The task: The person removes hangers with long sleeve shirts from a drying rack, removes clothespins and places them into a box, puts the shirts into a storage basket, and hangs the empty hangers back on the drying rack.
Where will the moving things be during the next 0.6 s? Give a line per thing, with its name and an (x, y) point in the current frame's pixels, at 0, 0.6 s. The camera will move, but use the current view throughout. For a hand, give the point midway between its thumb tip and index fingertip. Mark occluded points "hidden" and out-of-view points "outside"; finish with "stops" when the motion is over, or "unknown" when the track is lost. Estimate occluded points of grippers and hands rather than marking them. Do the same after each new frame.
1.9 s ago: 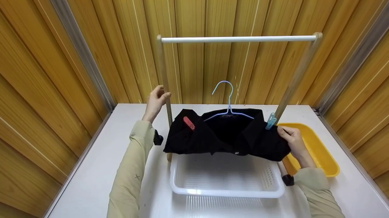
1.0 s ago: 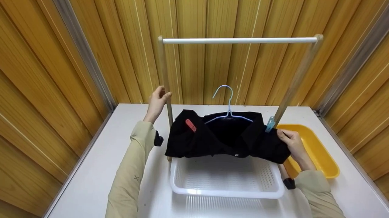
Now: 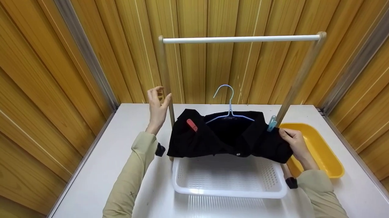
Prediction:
left hand: (171, 92) (186, 108)

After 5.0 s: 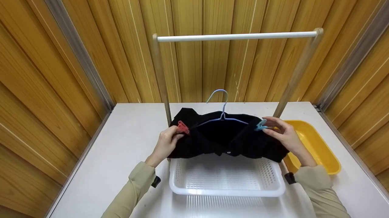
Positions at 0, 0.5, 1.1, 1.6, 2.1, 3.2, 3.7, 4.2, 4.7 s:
teal clothespin: (261, 125) (262, 127) (263, 127) (265, 126) (269, 126) (278, 123) (286, 121) (287, 121) (291, 121)
right hand: (269, 126) (269, 128) (272, 126) (276, 125) (278, 125) (286, 121) (293, 121) stops

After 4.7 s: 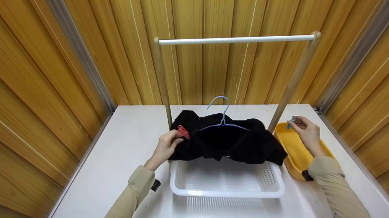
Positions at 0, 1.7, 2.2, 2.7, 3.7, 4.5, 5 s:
teal clothespin: (291, 124) (291, 146) (293, 155) stops
right hand: (295, 122) (290, 145) (292, 153) (295, 155) (296, 133) (290, 109) (279, 109)

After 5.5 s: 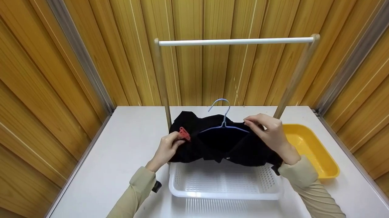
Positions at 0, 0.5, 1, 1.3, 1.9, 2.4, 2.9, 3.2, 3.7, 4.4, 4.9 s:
red clothespin: (184, 134) (184, 134) (184, 133) (184, 134) (185, 134) (184, 133) (183, 131) (182, 131) (182, 130) (180, 127) (179, 126)
right hand: (249, 123) (233, 131) (212, 144) (203, 145) (193, 136) (189, 132) (185, 132) (184, 135) (183, 137) (181, 132) (180, 133)

